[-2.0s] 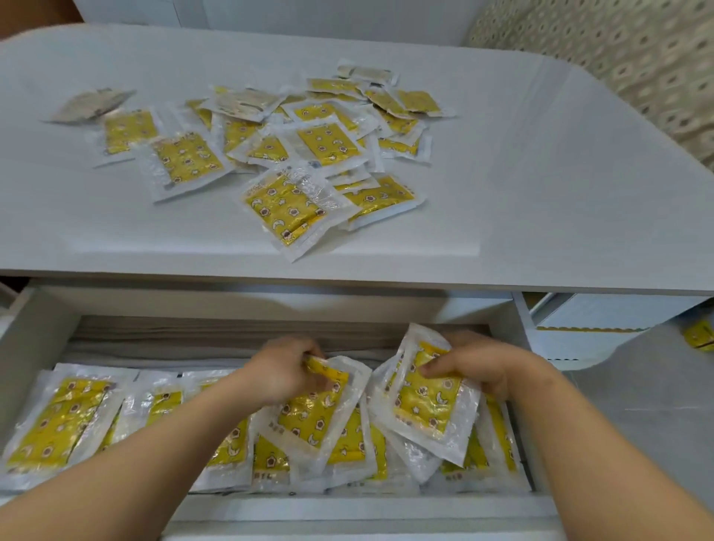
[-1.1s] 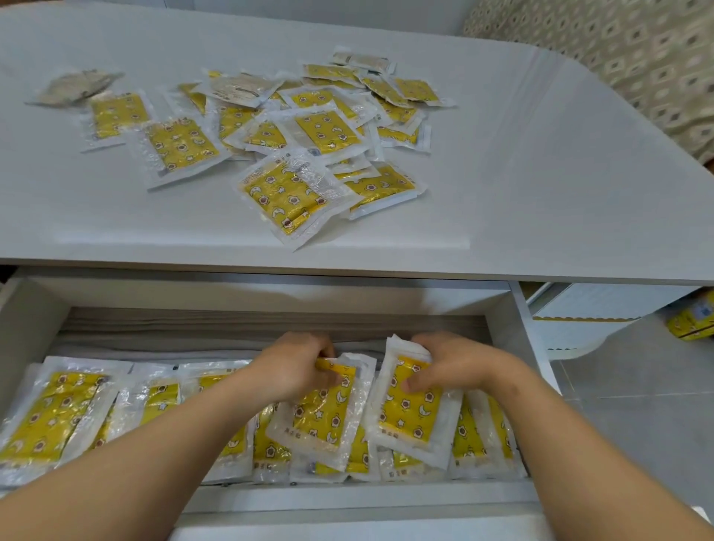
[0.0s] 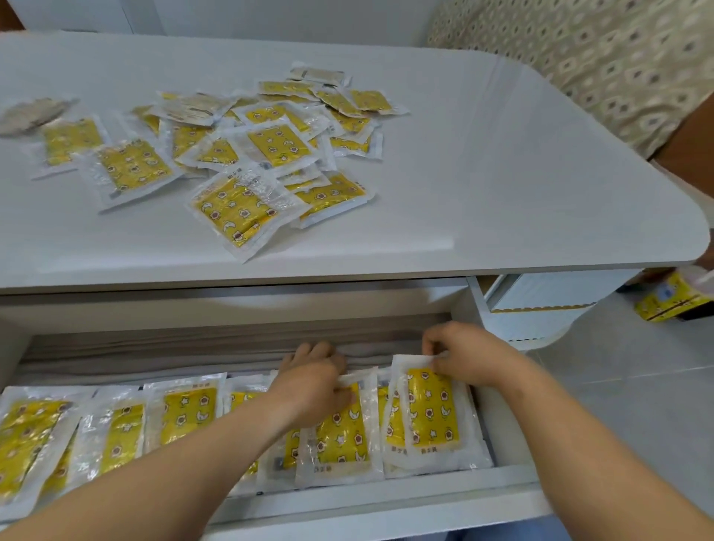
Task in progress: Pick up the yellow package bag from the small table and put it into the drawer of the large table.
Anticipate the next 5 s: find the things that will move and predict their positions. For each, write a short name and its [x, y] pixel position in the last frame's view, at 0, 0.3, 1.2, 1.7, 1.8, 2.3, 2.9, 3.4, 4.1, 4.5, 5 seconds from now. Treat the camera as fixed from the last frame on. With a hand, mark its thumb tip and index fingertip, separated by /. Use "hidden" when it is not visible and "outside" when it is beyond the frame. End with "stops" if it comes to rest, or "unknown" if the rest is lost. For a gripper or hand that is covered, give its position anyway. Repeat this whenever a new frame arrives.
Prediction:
yellow packets with white edges: [340, 428] [343, 425] [258, 425] [249, 440] [249, 441] [249, 445] [248, 451] [248, 451] hidden hidden hidden
yellow packets with white edges: [431, 409] [447, 389] [410, 423] [412, 419] [412, 422] [408, 425] [410, 431] [410, 431] hidden hidden hidden
left hand: [354, 386]/[346, 361] [356, 377]/[351, 355] [252, 396]/[263, 360] [296, 419]/[302, 351] [307, 413]/[312, 351] [315, 405]/[331, 351] [294, 442]/[319, 355] [228, 323]/[244, 251] unknown
right hand: [432, 359]/[426, 362] [428, 324]/[424, 339] [334, 389]/[325, 346] [382, 401]/[384, 339] [382, 400]/[389, 353] [385, 386]/[370, 359] [346, 413]/[345, 350] [257, 318]/[292, 272] unknown

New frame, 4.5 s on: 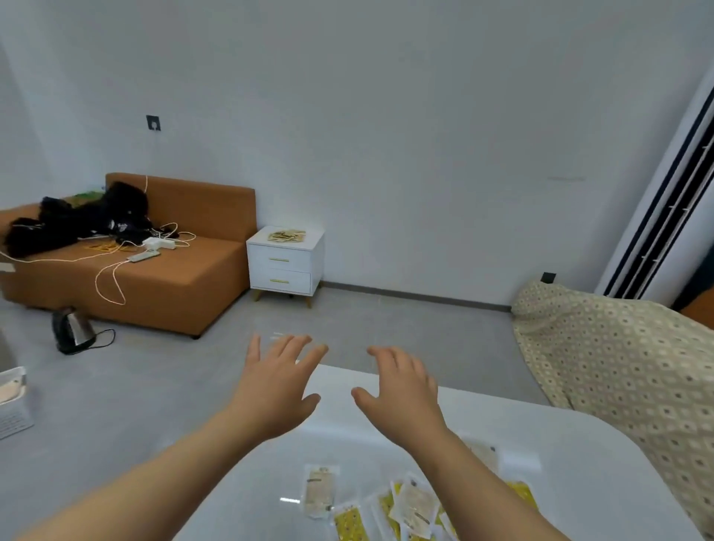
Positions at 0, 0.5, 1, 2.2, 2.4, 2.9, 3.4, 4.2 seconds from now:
left hand: [322, 383]/[327, 334] [96, 308]/[117, 271] [110, 262]/[124, 239] [228, 205]/[234, 198] [246, 203]/[251, 197] [267, 206]/[271, 202] [278, 218]/[281, 219] [288, 230]/[285, 230]
right hand: [354, 379]/[366, 339] [119, 309]/[147, 283] [124, 265]/[145, 247] [235, 207]/[243, 203] [251, 205]/[258, 202] [275, 208]/[281, 208] [288, 220]/[295, 220] [291, 224]/[299, 232]

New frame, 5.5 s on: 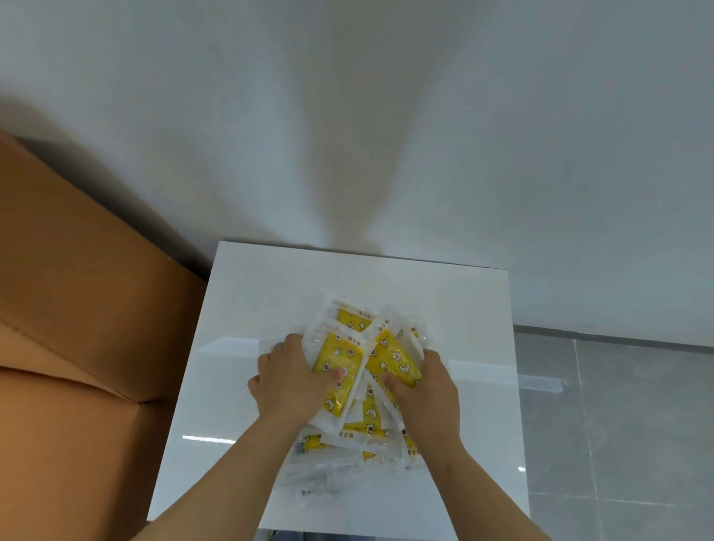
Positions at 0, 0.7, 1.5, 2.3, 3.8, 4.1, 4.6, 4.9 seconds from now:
bunch of yellow packets: [336, 371] [291, 389] [290, 391] [323, 364] [315, 355] [299, 351] [322, 391] [341, 379]
bunch of yellow packets: [390, 359] [343, 362] [394, 375] [415, 358] [510, 338] [478, 345] [403, 393] [404, 376]
left hand: [345, 360]/[305, 339] [299, 384]/[308, 377] [290, 382]/[294, 369] [326, 342]/[320, 347] [315, 304]/[319, 314] [316, 320]/[315, 310] [333, 380]/[311, 364] [352, 365]/[332, 355]
right hand: [382, 369]/[405, 349] [332, 356]/[336, 345] [383, 374]/[402, 358] [406, 358]/[421, 359] [509, 328]/[500, 318] [474, 336]/[460, 326] [391, 386]/[401, 380] [397, 374]/[422, 363]

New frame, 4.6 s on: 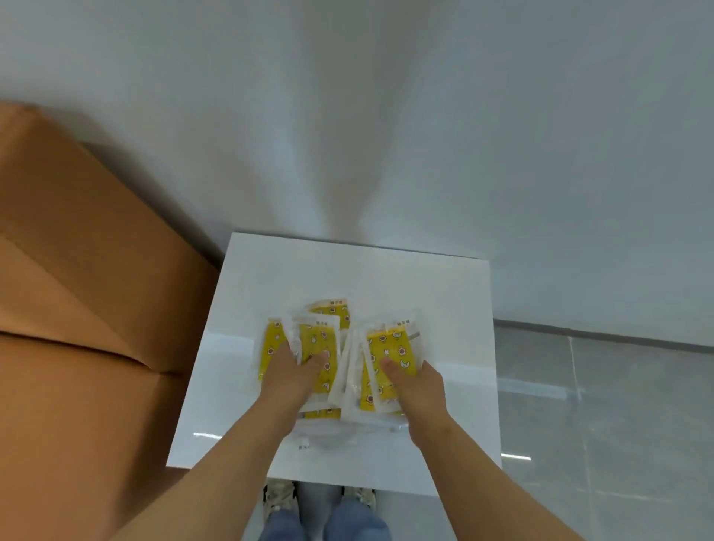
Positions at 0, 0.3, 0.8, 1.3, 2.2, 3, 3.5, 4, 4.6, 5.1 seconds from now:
bunch of yellow packets: [318, 359] [335, 349] [320, 327] [184, 369] hidden hidden hidden hidden hidden hidden
bunch of yellow packets: [389, 364] [391, 349] [399, 331] [443, 415] hidden hidden hidden hidden hidden hidden
left hand: [326, 348]/[309, 337] [343, 335]/[327, 329] [330, 313]/[327, 303] [238, 322]/[241, 296] unknown
right hand: [378, 355]/[389, 353] [383, 345]/[407, 339] [387, 328]/[391, 315] [438, 379]/[438, 337] unknown

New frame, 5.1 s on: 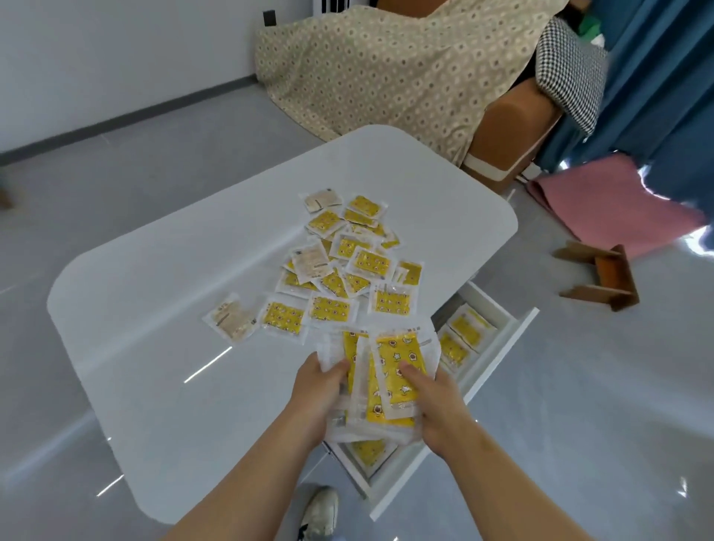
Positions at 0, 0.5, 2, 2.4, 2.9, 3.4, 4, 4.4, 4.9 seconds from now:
bunch of yellow packets: [351, 368] [422, 372] [378, 419] [379, 417] [398, 403] [398, 401] [394, 407] stops
bunch of yellow packets: [398, 371] [459, 355] [403, 394] [412, 385] [411, 384] [413, 383] stops
left hand: [344, 359]/[348, 357] [400, 383]/[402, 381] [388, 429]/[357, 403] [408, 399]/[378, 378] [404, 405]/[376, 385] [406, 422]/[380, 401] [402, 410]/[377, 385] stops
right hand: [394, 364]/[392, 358] [442, 362]/[437, 352] [415, 392]/[418, 394] [431, 379]/[422, 361] [411, 384]/[402, 367] [415, 398]/[401, 378] [416, 401]/[413, 376] [414, 392]/[394, 366] [406, 396]/[393, 370]

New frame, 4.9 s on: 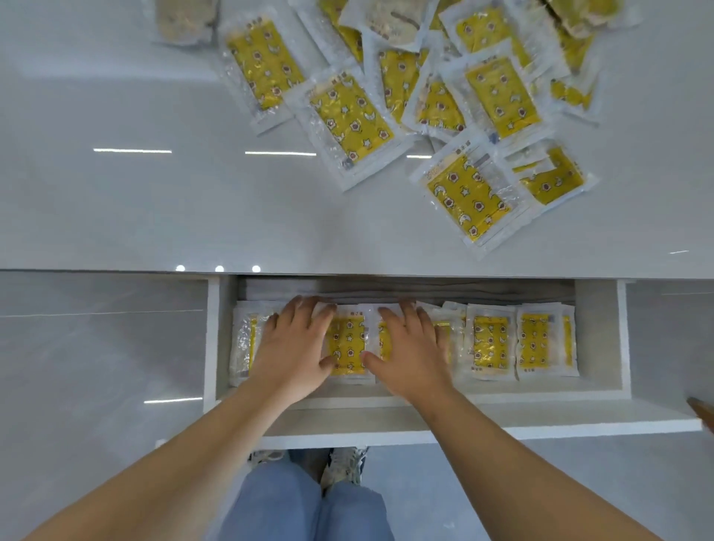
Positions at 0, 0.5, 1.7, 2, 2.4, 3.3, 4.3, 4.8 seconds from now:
left hand: [340, 349]/[334, 294] [117, 375]/[125, 230] unknown
right hand: [359, 346]/[377, 297] [198, 350]/[251, 206] unknown

